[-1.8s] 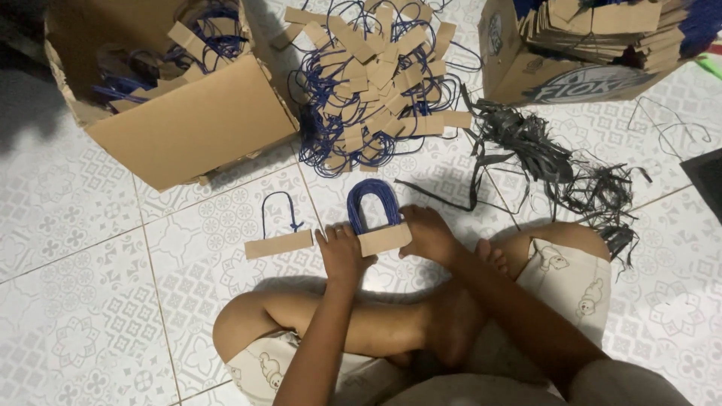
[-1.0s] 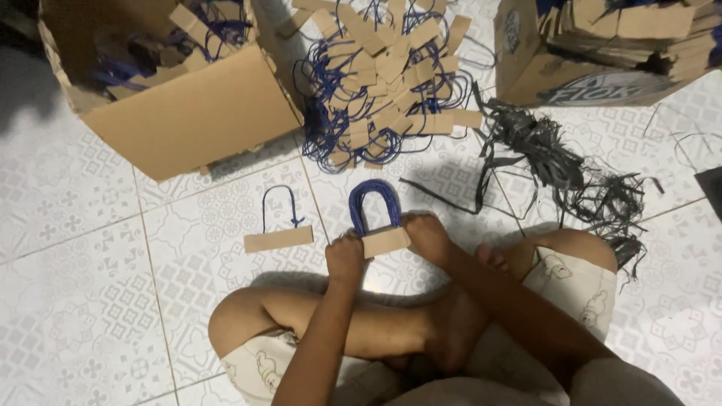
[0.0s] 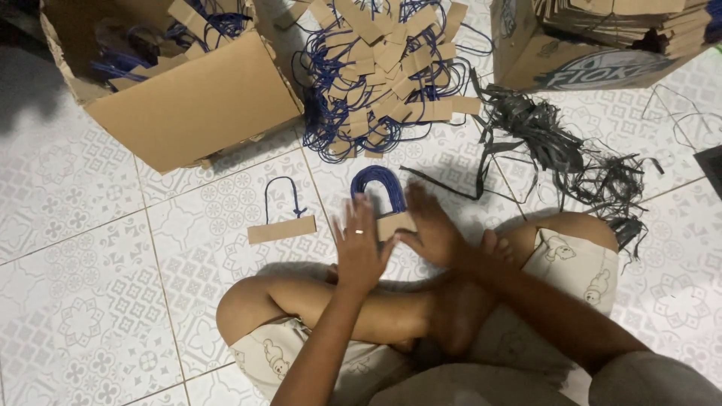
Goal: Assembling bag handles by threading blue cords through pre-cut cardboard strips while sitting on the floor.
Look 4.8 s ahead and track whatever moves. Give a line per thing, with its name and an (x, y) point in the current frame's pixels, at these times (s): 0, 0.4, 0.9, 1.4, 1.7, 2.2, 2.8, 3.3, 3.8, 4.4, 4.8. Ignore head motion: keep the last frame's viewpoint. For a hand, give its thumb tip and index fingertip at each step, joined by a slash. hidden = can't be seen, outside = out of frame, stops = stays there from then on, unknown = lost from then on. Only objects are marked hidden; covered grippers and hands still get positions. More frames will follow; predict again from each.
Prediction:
cardboard strip handle with blue cord: hidden hidden (376, 56) (371, 71) (364, 76) (383, 197) (386, 226) stops
left hand: (399, 238)/(369, 203) (402, 257)/(386, 217) (367, 111)/(356, 99) (379, 135)/(377, 118) (362, 105)/(336, 103) (367, 204)/(355, 193) (384, 248)/(377, 209) (405, 247)/(390, 204) (410, 250)/(385, 204) (358, 128)/(354, 108) (373, 124)/(363, 104)
right hand: (395, 234)/(406, 187) (397, 259)/(395, 214) (386, 71)/(382, 69) (378, 68)/(368, 60) (399, 73)/(402, 64) (417, 193)/(414, 176) (412, 239)/(401, 208) (402, 238)/(398, 215) (399, 237)/(406, 228) (378, 134)/(370, 122) (384, 134)/(379, 130)

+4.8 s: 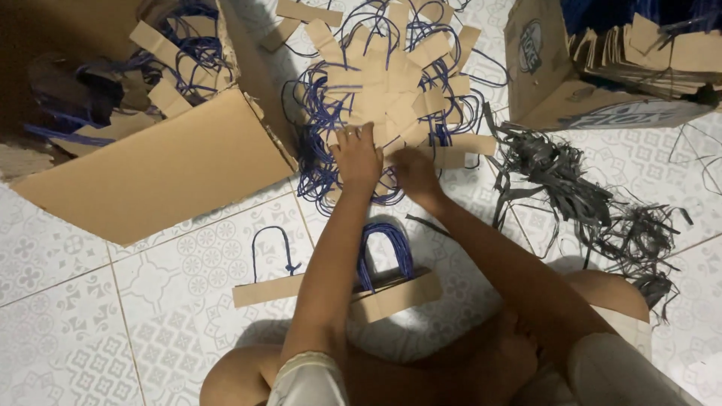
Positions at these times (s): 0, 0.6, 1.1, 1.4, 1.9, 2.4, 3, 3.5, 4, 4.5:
cardboard strip handle with blue cord: hidden (384, 98) (377, 82) (393, 135) (397, 220) (394, 273) (390, 272) (388, 270) (397, 275) (397, 275)
left hand: (381, 149)/(370, 126) (374, 166)/(380, 164) (380, 168)/(373, 158) (363, 150)/(344, 151) (366, 223)/(364, 211) (366, 271)/(356, 261) (369, 297)/(346, 242) (363, 285)/(346, 260) (391, 288)/(353, 244) (393, 289)/(352, 245)
right hand: (394, 163)/(389, 159) (377, 118)/(401, 70) (388, 105)/(400, 84) (419, 123)/(434, 121) (436, 199)/(429, 196) (422, 257)/(422, 245) (419, 288)/(410, 245) (422, 275)/(411, 243) (398, 298)/(405, 248) (414, 296)/(405, 238)

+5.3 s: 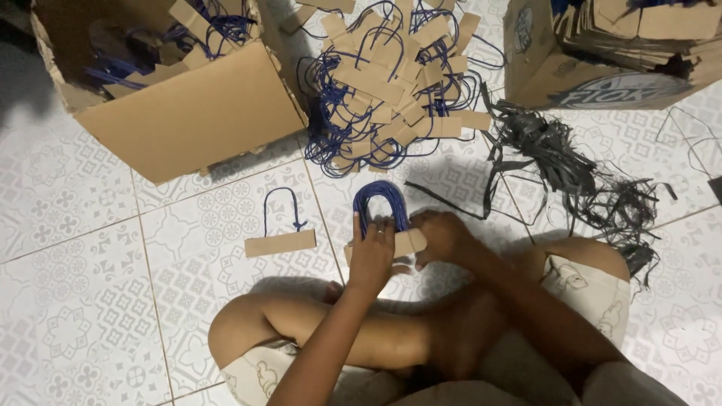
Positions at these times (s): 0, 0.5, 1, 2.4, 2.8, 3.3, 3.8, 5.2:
cardboard strip handle with blue cord: (370, 82) (370, 82) (371, 85) (382, 243) (382, 251) (388, 251) (386, 247) (386, 246)
left hand: (409, 272)/(390, 222) (377, 142)/(372, 130) (369, 123)/(348, 112) (357, 248)/(348, 231) (382, 262)/(349, 238) (377, 270)/(357, 236) (373, 269)/(353, 236) (334, 228)/(340, 240)
right hand: (418, 268)/(413, 229) (403, 105)/(405, 96) (399, 111)/(408, 101) (413, 228)/(410, 212) (409, 249)/(404, 223) (414, 261)/(409, 227) (414, 255)/(405, 223) (421, 210)/(416, 220)

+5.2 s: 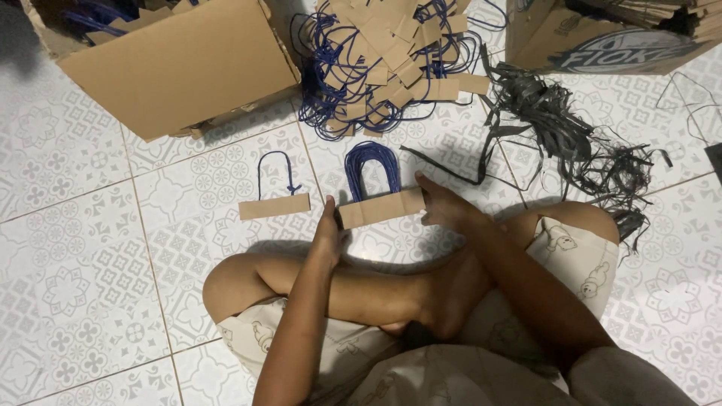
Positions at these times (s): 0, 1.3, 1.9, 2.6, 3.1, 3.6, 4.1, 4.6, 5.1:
cardboard strip handle with blue cord: hidden hidden hidden hidden hidden (384, 31) (384, 31) (386, 32) (401, 20)
left hand: (330, 188)/(336, 204) (398, 239)/(375, 183) (404, 248)/(401, 200) (403, 248)/(400, 199) (407, 249)/(400, 200) (411, 202)/(394, 167) (383, 108)/(372, 102) (386, 97)/(367, 96) (384, 93)/(373, 92)
right hand: (418, 173)/(412, 186) (408, 223)/(402, 194) (387, 177)/(388, 167) (371, 160)/(375, 159) (369, 155)/(369, 151) (389, 83)/(391, 82) (401, 88)/(413, 67) (399, 81)/(412, 66) (399, 68)/(407, 66)

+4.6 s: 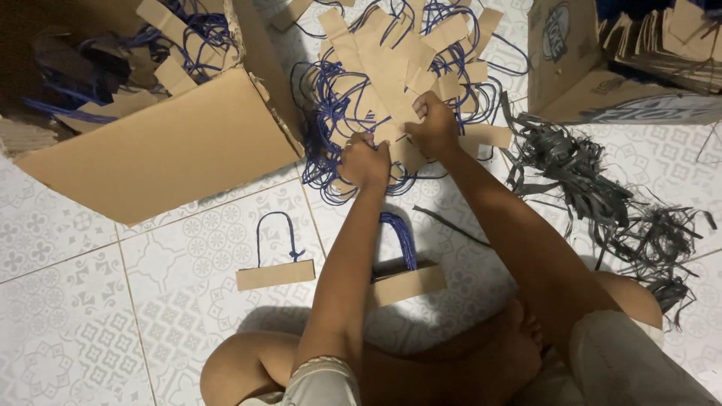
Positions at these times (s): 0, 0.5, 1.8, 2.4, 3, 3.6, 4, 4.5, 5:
cardboard strip handle with blue cord: (389, 85) (408, 79) (419, 172) (412, 310) (403, 318) (402, 336) (402, 332) (401, 326) (402, 322)
left hand: (387, 143)/(366, 142) (385, 138)/(372, 137) (381, 198)/(373, 178) (371, 297)/(372, 263) (349, 258)/(344, 245) (338, 260)/(337, 259) (330, 258)/(340, 256) (331, 257)/(343, 252) (318, 256)/(375, 248)
right hand: (401, 127)/(416, 111) (403, 119)/(412, 115) (447, 155)/(470, 112) (431, 248)/(437, 211) (419, 268)/(423, 247) (423, 277)/(426, 257) (422, 278)/(424, 254) (424, 274)/(426, 250) (426, 272)/(426, 248)

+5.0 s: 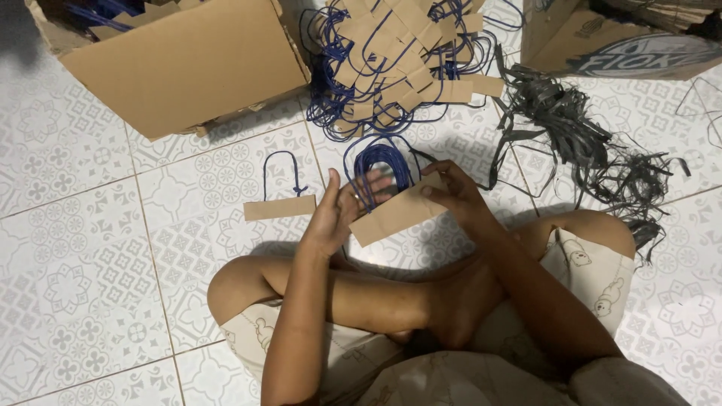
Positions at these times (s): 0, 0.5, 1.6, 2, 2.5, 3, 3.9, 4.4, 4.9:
left hand: (327, 168)/(379, 170) (344, 172)/(358, 171) (386, 227)/(358, 190) (379, 253)/(357, 206) (373, 241)/(351, 204) (365, 234)/(351, 202) (330, 182)/(337, 198) (344, 186)/(349, 200) (351, 154)/(346, 151)
right hand: (424, 188)/(425, 172) (428, 182)/(427, 177) (424, 184)/(424, 180) (413, 195)/(414, 190) (409, 217)/(413, 180) (420, 220)/(414, 188) (448, 153)/(441, 175) (422, 168)/(423, 186) (441, 128)/(443, 128)

